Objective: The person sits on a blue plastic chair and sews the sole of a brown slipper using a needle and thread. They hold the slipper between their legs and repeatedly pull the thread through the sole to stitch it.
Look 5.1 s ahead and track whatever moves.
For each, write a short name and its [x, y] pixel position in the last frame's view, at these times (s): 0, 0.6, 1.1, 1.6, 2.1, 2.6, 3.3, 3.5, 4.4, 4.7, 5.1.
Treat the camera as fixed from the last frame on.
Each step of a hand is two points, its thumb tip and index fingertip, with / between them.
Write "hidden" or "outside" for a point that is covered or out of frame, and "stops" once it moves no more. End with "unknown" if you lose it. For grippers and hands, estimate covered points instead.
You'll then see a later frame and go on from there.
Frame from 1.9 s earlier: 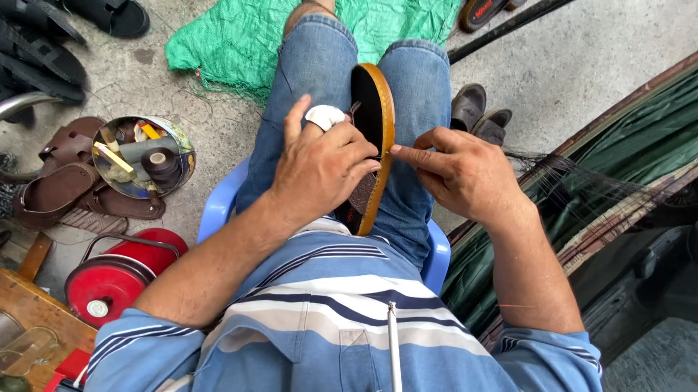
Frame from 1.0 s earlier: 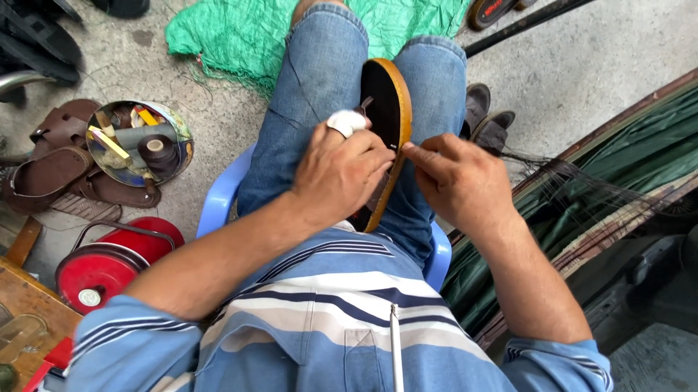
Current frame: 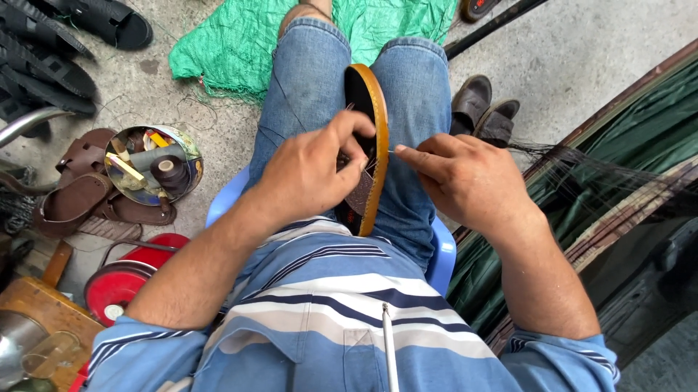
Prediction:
brass-handled sewing awl: [421, 157] [414, 152] [410, 151] [414, 155] [432, 162] [468, 117] [429, 158] [431, 156] [416, 148] stops
thin dark sewing thread: [349, 136] [356, 160] [357, 152] [367, 148] [377, 151] [370, 146] [374, 155] [374, 148] [362, 147] [290, 96] [290, 96]
left hand: [356, 162]/[373, 126] [365, 167]/[364, 161] [370, 162]/[366, 159] [363, 156]/[378, 141] [360, 165]/[375, 131] [345, 147]/[345, 133] [344, 181]/[356, 119] [364, 156]/[374, 143] [363, 150]/[362, 135] [376, 159]/[374, 151] [379, 158]/[381, 154]
right hand: [423, 169]/[398, 152] [420, 163]/[389, 148] [400, 158]/[388, 149] [404, 168]/[390, 152] [400, 164]/[402, 162] [450, 131]/[450, 117] [402, 150]/[395, 143] [402, 151]/[396, 146] [415, 159]/[388, 142] stops

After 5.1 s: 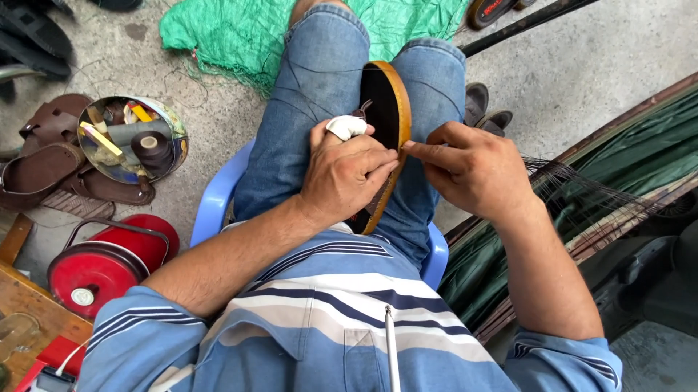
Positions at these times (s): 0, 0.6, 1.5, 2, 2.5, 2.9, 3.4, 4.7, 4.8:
brass-handled sewing awl: [434, 152] [434, 154] [432, 154] [467, 165] [433, 171] [646, 132] [441, 149] stops
thin dark sewing thread: [316, 93] [398, 152] [391, 141] [409, 146] [381, 151] [404, 145] [391, 141] [382, 138] [300, 96]
left hand: [395, 162]/[397, 158] [396, 161]/[411, 154] [372, 133]/[401, 113] [384, 152]/[390, 124] [363, 161]/[374, 127] [358, 150]/[347, 142] [287, 131]/[291, 141] [387, 154]/[388, 127] [394, 156]/[387, 139]
right hand: [429, 162]/[409, 148] [422, 164]/[405, 148] [414, 162]/[405, 148] [432, 169]/[433, 140] [403, 169]/[389, 151] outside [412, 142]/[412, 133] [440, 155]/[412, 137] [440, 155]/[411, 137]

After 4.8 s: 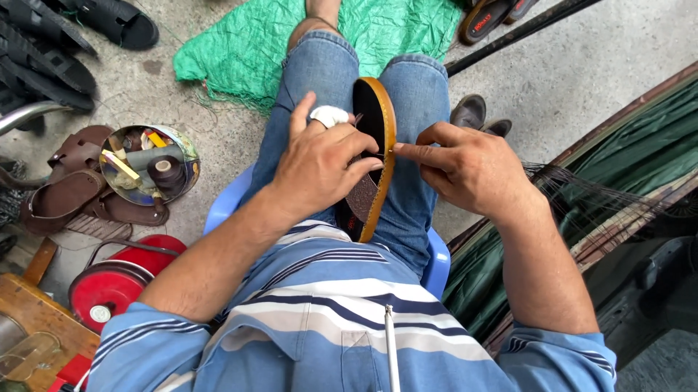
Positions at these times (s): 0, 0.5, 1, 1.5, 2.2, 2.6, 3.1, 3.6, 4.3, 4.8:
brass-handled sewing awl: [423, 154] [420, 153] [416, 153] [424, 153] [472, 158] [449, 155] [433, 160] [494, 144] [436, 150] [415, 151]
thin dark sewing thread: [373, 154] [373, 154] [373, 154] [388, 146] [408, 142] [398, 150] [382, 156] [395, 150] [382, 154] [372, 147]
left hand: [381, 165]/[373, 149] [389, 162]/[388, 163] [374, 161]/[373, 160] [382, 165]/[386, 171] [381, 144]/[409, 129] [369, 166]/[391, 105] [354, 170]/[373, 118] [349, 178]/[365, 130] [346, 177]/[361, 131] [361, 144]/[368, 118]
right hand: [425, 162]/[396, 146] [411, 161]/[398, 147] [414, 166]/[395, 149] [412, 165]/[395, 149] [458, 170]/[444, 138] [419, 155]/[419, 146] [402, 162]/[402, 157] [470, 134]/[467, 112] [410, 152]/[429, 142] [382, 153]/[385, 125]

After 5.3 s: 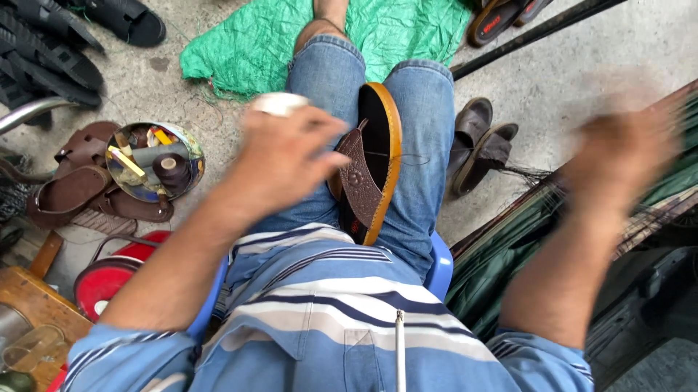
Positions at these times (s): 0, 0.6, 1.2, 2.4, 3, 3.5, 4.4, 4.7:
brass-handled sewing awl: [431, 157] [441, 156] [447, 172] [429, 150] [426, 153] [429, 153] [457, 155] [441, 162]
thin dark sewing thread: [393, 157] [395, 146] [403, 168] [295, 119] [376, 158] [388, 146] [409, 146] [385, 156]
left hand: [341, 156]/[343, 125] [374, 155]/[381, 163] [401, 177]/[401, 140] [395, 160]/[395, 159] [356, 161]/[353, 161] [380, 149]/[395, 125] [382, 164]/[404, 119] [362, 169]/[381, 119]

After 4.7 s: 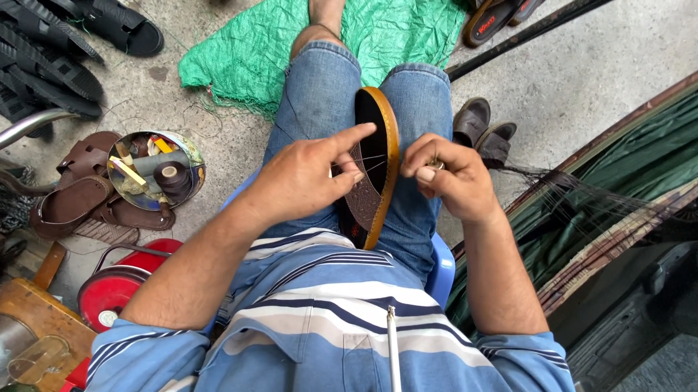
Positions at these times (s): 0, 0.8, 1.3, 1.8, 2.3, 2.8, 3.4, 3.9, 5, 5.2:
brass-handled sewing awl: [435, 166] [473, 147] [437, 157] [471, 132] [426, 151] stops
thin dark sewing thread: [380, 160] [397, 150] [390, 150] [378, 141] [375, 155] [375, 155] [378, 157] [382, 148] [384, 160] [381, 159]
left hand: [357, 174]/[375, 124] [367, 179]/[366, 182] [374, 170]/[382, 149] [294, 98]/[292, 92] [384, 167]/[378, 147] [391, 159]/[391, 159] [375, 161]/[375, 160] [377, 143]/[388, 120] [384, 166]/[387, 152] [386, 164]/[385, 151]
right hand: [412, 173]/[406, 171] [477, 131]/[464, 113] [402, 155]/[399, 150] [461, 148]/[442, 120] [428, 159]/[396, 145] [414, 155]/[403, 144] [416, 159]/[406, 149] [420, 162]/[404, 146] [426, 158]/[400, 147] [422, 155]/[400, 145]

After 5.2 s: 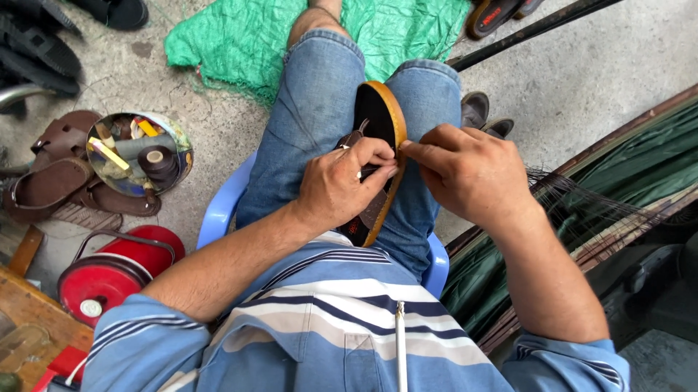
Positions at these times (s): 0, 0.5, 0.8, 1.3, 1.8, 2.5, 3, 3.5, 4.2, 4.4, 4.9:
brown slipper with tan sole: [376, 163] [378, 165] [376, 165] [375, 170] [379, 168] [375, 168] [375, 168] [375, 168] [375, 152] [378, 161] [389, 122]
brass-handled sewing awl: [428, 154] [425, 153] [487, 152] [513, 151] [442, 169] [672, 130] [441, 156] [444, 160] [417, 209] [410, 217] [437, 196]
thin dark sewing thread: [385, 162] [389, 147] [419, 146] [409, 157] [393, 157] [406, 151] [391, 156] [392, 144] [261, 203] [261, 203] hidden
left hand: [389, 167]/[390, 155] [377, 147]/[385, 132] [390, 142]/[414, 122] [379, 169]/[400, 133] [384, 167]/[404, 113] [365, 135]/[367, 119] [364, 193]/[366, 195] [377, 147]/[386, 137] [375, 204]/[382, 158] [375, 205]/[386, 171] [396, 179]/[402, 152]
right hand: [427, 160]/[406, 149] [417, 159]/[406, 151] [474, 167]/[456, 136] [496, 130]/[489, 146] [417, 165]/[421, 161] outside [408, 149]/[412, 142] [409, 151]/[407, 145] [389, 187]/[407, 166] [386, 196]/[397, 175] [407, 195]/[406, 186]

